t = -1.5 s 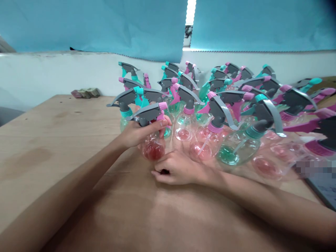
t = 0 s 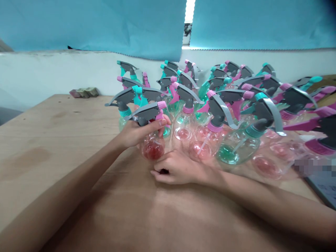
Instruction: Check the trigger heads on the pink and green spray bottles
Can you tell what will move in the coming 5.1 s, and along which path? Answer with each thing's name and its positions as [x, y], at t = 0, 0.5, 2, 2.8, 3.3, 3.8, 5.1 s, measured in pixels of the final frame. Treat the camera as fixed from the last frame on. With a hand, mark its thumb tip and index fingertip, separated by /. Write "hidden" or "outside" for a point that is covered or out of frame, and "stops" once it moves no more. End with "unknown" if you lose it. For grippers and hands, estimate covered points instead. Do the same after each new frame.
left hand: [168, 122]/[168, 125] [170, 122]/[168, 125] [171, 124]/[161, 133] [169, 123]/[167, 126] [169, 123]/[169, 124] stops

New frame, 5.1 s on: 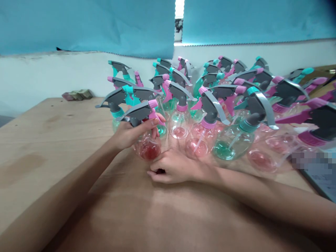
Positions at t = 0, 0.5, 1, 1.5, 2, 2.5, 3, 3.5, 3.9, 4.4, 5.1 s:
left hand: [162, 123]/[164, 121] [162, 122]/[163, 122] [162, 123]/[163, 123] [163, 123]/[162, 122] [163, 124]/[163, 122] [161, 121]/[163, 124] [159, 120]/[161, 126] [159, 119]/[153, 136] [157, 119]/[154, 130] unknown
right hand: [152, 174]/[164, 177] [152, 175]/[164, 177] [152, 175]/[164, 178] [153, 175]/[165, 177] [153, 175]/[165, 177] [152, 175]/[163, 178] [151, 175]/[162, 178] [147, 170]/[159, 172] [164, 122]/[172, 133] [180, 100]/[182, 104] [182, 108]/[178, 94]

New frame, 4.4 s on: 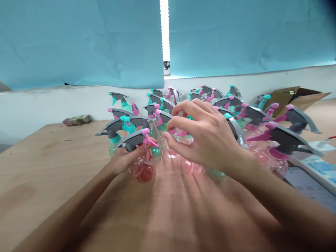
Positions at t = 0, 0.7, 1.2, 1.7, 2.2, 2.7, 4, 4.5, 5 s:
pink spray bottle with grey trigger head: [141, 157] [140, 157] [146, 175] [119, 191] [61, 118] [97, 130] [84, 126] stops
green spray bottle with grey trigger head: [116, 141] [116, 141] [116, 141] [116, 141] [116, 141] [116, 141] [116, 141] [104, 153] [114, 164]
right hand: [168, 131]/[171, 133] [172, 134]/[169, 122] [152, 164]/[138, 145] [149, 163]/[145, 148] [134, 217]/[129, 193] [141, 198]/[137, 196] [142, 203]/[137, 206] [141, 204]/[137, 207] [140, 206]/[136, 209]

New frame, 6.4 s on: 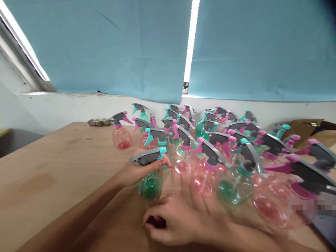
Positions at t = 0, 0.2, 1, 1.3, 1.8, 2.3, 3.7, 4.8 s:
left hand: [168, 162]/[169, 168] [168, 161]/[170, 167] [168, 161]/[170, 166] [166, 160]/[167, 166] [170, 163]/[161, 174] [166, 162]/[169, 167] [166, 161]/[164, 170] [169, 162]/[165, 172]

